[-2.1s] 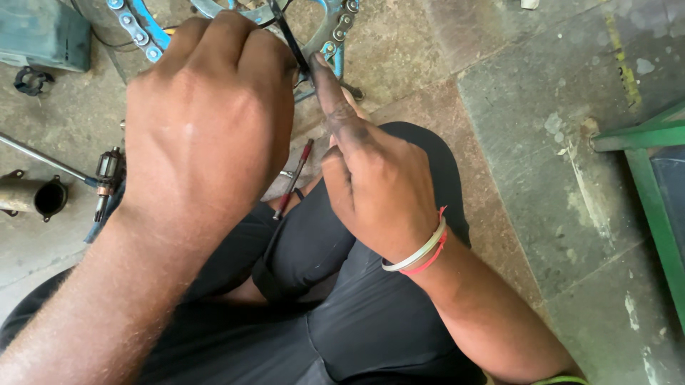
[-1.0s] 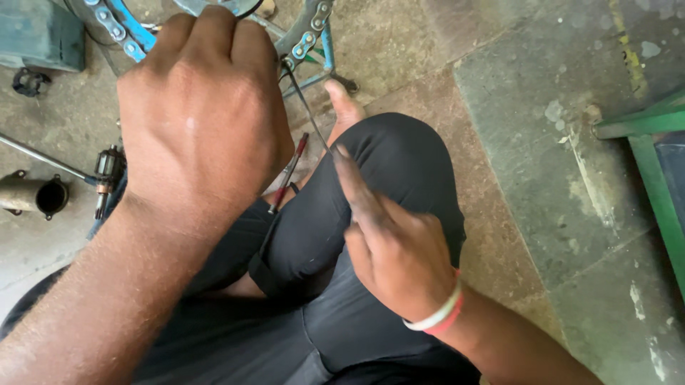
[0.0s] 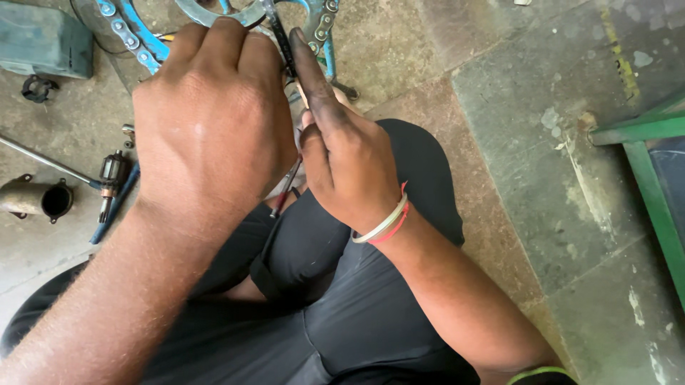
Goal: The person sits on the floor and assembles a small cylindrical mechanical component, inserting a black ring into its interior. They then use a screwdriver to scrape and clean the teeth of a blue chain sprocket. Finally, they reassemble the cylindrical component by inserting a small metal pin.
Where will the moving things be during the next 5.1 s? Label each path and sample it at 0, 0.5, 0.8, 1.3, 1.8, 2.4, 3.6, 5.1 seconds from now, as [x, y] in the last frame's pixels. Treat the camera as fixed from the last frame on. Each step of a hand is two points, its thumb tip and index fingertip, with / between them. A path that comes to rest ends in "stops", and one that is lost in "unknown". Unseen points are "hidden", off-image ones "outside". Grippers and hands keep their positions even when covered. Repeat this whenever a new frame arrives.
metal file with yellow handle: [289, 64] [291, 65] [289, 67] [292, 72] [335, 145] [289, 70] [295, 68] [308, 88]
right hand: [319, 122]/[310, 50] [316, 121]/[314, 47] [312, 120]/[310, 47] [325, 146]/[316, 71] [359, 206]/[353, 140] [314, 130]/[312, 61] [320, 125]/[315, 62] [331, 149]/[330, 84]

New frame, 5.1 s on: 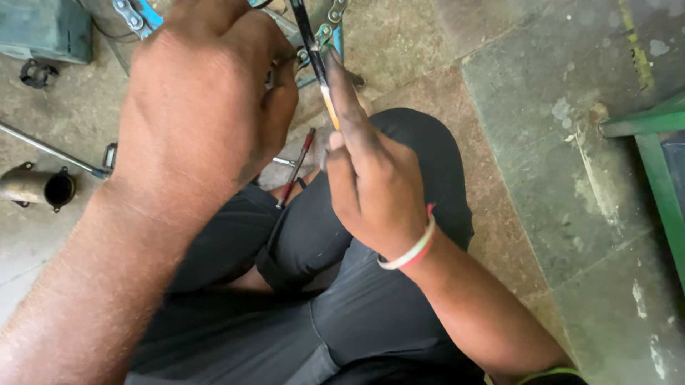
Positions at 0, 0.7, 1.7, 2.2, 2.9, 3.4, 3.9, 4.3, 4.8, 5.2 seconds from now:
metal file with yellow handle: [320, 75] [302, 53] [316, 72] [302, 53] [354, 136] [302, 51] [300, 54] [360, 150] [319, 77] [303, 57]
right hand: [343, 139]/[344, 70] [332, 123]/[324, 37] [337, 137]/[338, 62] [333, 137]/[327, 51] [370, 196]/[376, 126] [328, 125]/[325, 45] [330, 142]/[329, 59] [378, 217]/[382, 155] [339, 139]/[343, 62] [333, 138]/[326, 51]

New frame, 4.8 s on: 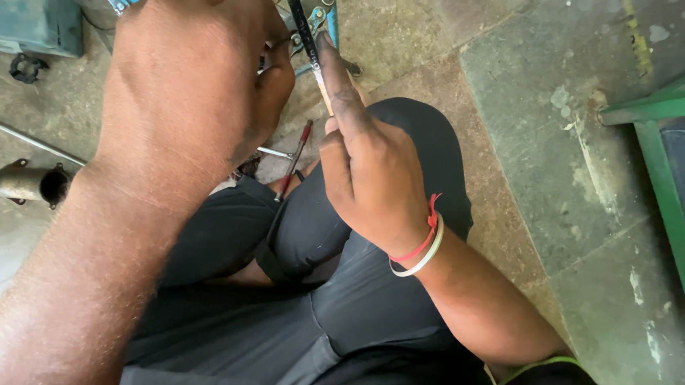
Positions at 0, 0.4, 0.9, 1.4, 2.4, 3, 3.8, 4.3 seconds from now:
metal file with yellow handle: [316, 66] [298, 45] [350, 139] [299, 31] [345, 89] [303, 45] [344, 130] [297, 33]
left hand: [269, 56]/[257, 50] [268, 52]/[251, 45] [277, 65]/[256, 50] [269, 64]/[256, 49] [273, 63]/[260, 49] [275, 56]/[259, 48] [274, 58]/[259, 56] [278, 66]/[263, 55]
right hand: [337, 130]/[340, 50] [331, 128]/[322, 39] [372, 198]/[368, 129] [327, 105]/[328, 21] [359, 155]/[371, 79] [335, 120]/[329, 31] [373, 194]/[365, 119] [318, 100]/[322, 17]

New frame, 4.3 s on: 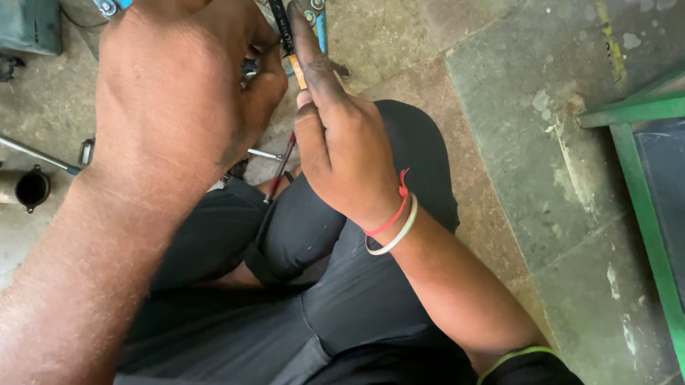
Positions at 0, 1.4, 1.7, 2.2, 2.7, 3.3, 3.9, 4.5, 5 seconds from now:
metal file with yellow handle: [286, 36] [285, 42] [284, 39] [281, 38] [328, 89] [282, 35] [310, 116] [283, 37] [288, 60]
left hand: [267, 69]/[252, 58] [258, 76]/[247, 60] [263, 81]/[247, 57] [260, 85]/[243, 56] [242, 73]/[242, 58] [262, 69]/[247, 57] [236, 74]/[240, 54] [250, 70]/[246, 59] [248, 95]/[243, 66]
right hand: [307, 103]/[311, 21] [322, 121]/[316, 41] [317, 113]/[309, 28] [314, 118]/[310, 34] [349, 156]/[354, 75] [311, 109]/[308, 24] [350, 193]/[338, 119] [313, 111]/[307, 29] [318, 142]/[315, 61]

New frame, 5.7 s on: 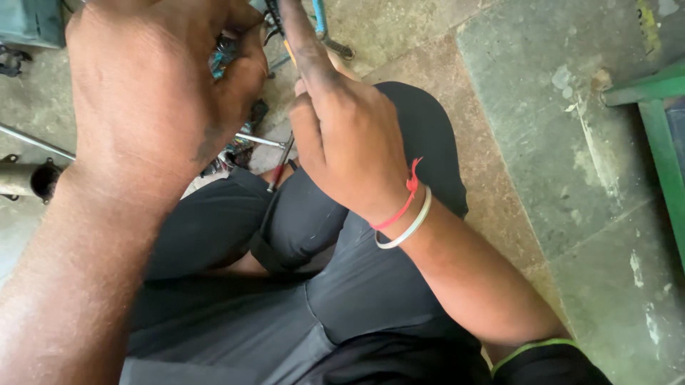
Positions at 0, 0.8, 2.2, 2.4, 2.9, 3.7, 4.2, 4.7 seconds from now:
metal file with yellow handle: [276, 19] [342, 108] [479, 11] [452, 91] hidden hidden hidden hidden
small metal pin: hidden hidden hidden [261, 138] [261, 192] [136, 147] [143, 142] [150, 134]
left hand: [238, 59]/[235, 46] [220, 68]/[217, 40] [230, 81]/[223, 68] [250, 157]/[252, 146] [246, 207]/[255, 196] [118, 125]/[152, 137] [183, 148]/[189, 137] [205, 171]/[198, 160]
right hand: [314, 100]/[302, 9] [366, 166]/[361, 93] [476, 47]/[471, 18] [455, 103]/[457, 90] [393, 107]/[390, 97] [158, 150]/[151, 133] [151, 140]/[132, 129] [168, 127]/[133, 116]

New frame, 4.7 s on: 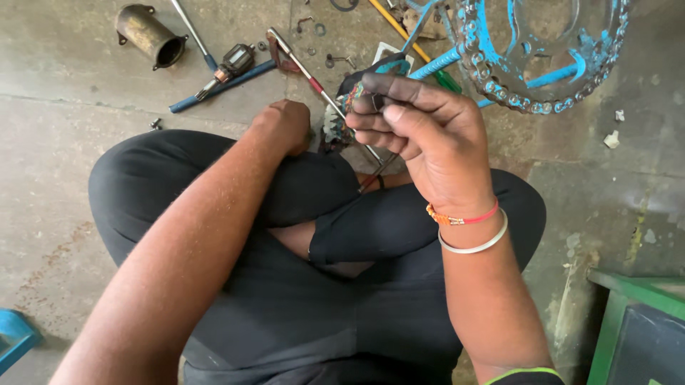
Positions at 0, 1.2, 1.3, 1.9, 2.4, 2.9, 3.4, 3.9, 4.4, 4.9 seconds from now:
small metal pin: [375, 104] [416, 104] [415, 103] [408, 97] hidden hidden hidden hidden hidden hidden
round metal motor end cap: hidden [357, 101] [362, 106] [382, 121] [392, 132] [373, 107] [368, 96] [381, 101] [360, 110] [359, 90]
left hand: [312, 139]/[307, 125] [324, 27]/[385, 75] [335, 41]/[395, 88] [358, 87]/[407, 93] [382, 96]/[407, 106] [355, 89]/[381, 84] [332, 79]/[382, 57] [349, 88]/[391, 66] [329, 91]/[371, 68] [320, 76]/[374, 49]
right hand: [396, 110]/[373, 83] [424, 97]/[431, 90] [402, 109]/[411, 100] [413, 101]/[424, 96] [411, 110]/[424, 102] [388, 127]/[390, 108] [411, 101]/[413, 81] [392, 108]/[383, 77] [369, 125]/[364, 94] [382, 104]/[403, 54]

